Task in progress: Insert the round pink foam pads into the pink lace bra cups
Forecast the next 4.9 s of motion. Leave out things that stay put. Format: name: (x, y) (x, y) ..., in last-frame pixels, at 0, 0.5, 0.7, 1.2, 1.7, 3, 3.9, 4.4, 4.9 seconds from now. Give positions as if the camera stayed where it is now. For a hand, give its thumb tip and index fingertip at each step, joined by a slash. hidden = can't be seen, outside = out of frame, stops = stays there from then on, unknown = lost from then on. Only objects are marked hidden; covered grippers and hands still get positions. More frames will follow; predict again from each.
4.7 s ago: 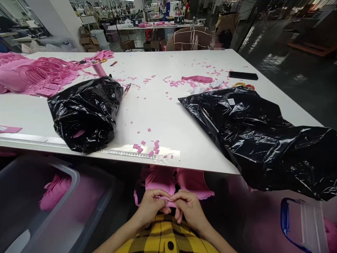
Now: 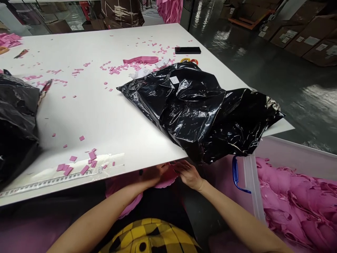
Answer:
pink lace bra: (141, 181) (141, 180) (140, 187) (133, 192) (132, 192) (135, 190) (133, 189) (128, 189) (129, 192)
left hand: (167, 169)/(171, 169) (164, 175)/(169, 178) (160, 191)/(160, 196) (154, 193)/(154, 192) (156, 201)/(157, 199) (153, 193)/(155, 199) (150, 192)/(153, 194) (148, 193)/(152, 195) (155, 197)/(153, 191)
right hand: (180, 169)/(172, 169) (172, 173)/(168, 177) (171, 171)/(167, 174) (163, 187)/(161, 190) (157, 192)/(155, 193) (161, 197)/(155, 191) (160, 194)/(153, 196) (153, 188)/(158, 185) (151, 188)/(158, 186)

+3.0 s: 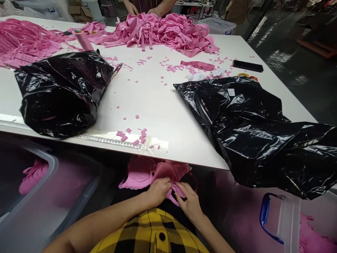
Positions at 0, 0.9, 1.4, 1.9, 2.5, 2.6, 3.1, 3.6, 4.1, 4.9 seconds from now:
left hand: (170, 186)/(169, 192) (168, 184)/(170, 187) (170, 183)/(172, 187) (174, 190)/(173, 184) (174, 186)/(171, 176) (171, 182)/(170, 176) (168, 178)/(167, 176) (169, 177)/(169, 172) (171, 182)/(169, 170) (169, 183)/(168, 176)
right hand: (178, 193)/(175, 185) (178, 190)/(171, 189) (174, 181)/(178, 181) (174, 181)/(179, 182) (171, 178)/(172, 178) (169, 178)/(171, 178) (170, 186)/(168, 180) (172, 181)/(167, 177) (173, 181)/(168, 178) (170, 181)/(168, 180)

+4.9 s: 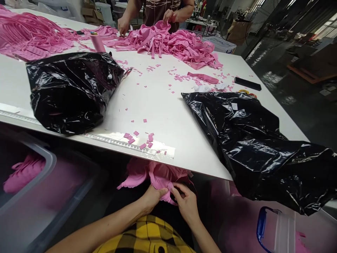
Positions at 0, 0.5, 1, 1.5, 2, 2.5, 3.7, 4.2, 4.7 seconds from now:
pink lace bra: (153, 178) (153, 179) (152, 179) (155, 180) (156, 180) (153, 178) (154, 184) (153, 183) (157, 191)
left hand: (170, 190)/(169, 182) (170, 196)/(170, 186) (169, 198)/(169, 192) (172, 200)/(173, 196) (170, 202)/(169, 202) (163, 191)/(166, 193) (165, 190)/(160, 199) (162, 191)/(160, 189) (156, 179)/(155, 184)
right hand: (171, 188)/(169, 186) (171, 189)/(167, 187) (173, 198)/(165, 189) (172, 191)/(168, 194) (171, 191)/(172, 192) (167, 189)/(169, 188) (167, 195)/(167, 188) (171, 192)/(171, 196) unknown

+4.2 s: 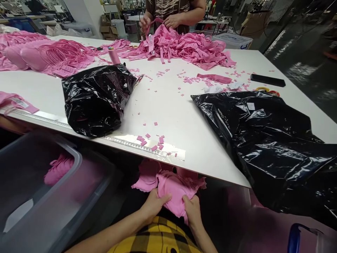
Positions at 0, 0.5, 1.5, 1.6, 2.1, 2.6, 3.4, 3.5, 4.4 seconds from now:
pink lace bra: (166, 184) (169, 192) (169, 196) (169, 194) (165, 196) (163, 200) (157, 196) (157, 195) (154, 199)
left hand: (174, 193)/(173, 191) (169, 180)/(167, 185) (173, 203)/(179, 205) (174, 202)/(179, 204) (165, 188)/(168, 189) (165, 208)/(168, 189) (158, 198)/(158, 188) (158, 201)/(159, 190) (152, 189)/(158, 194)

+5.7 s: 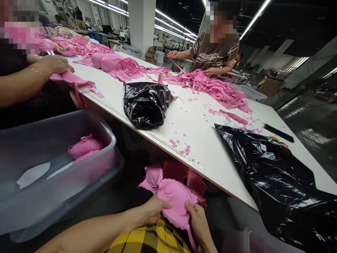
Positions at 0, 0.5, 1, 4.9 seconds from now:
pink lace bra: (167, 194) (174, 192) (177, 195) hidden
left hand: (175, 202)/(173, 194) (169, 204)/(168, 208) (155, 194)/(159, 183) unknown
right hand: (186, 201)/(189, 213) (189, 206)/(189, 209) (200, 225)/(198, 211) unknown

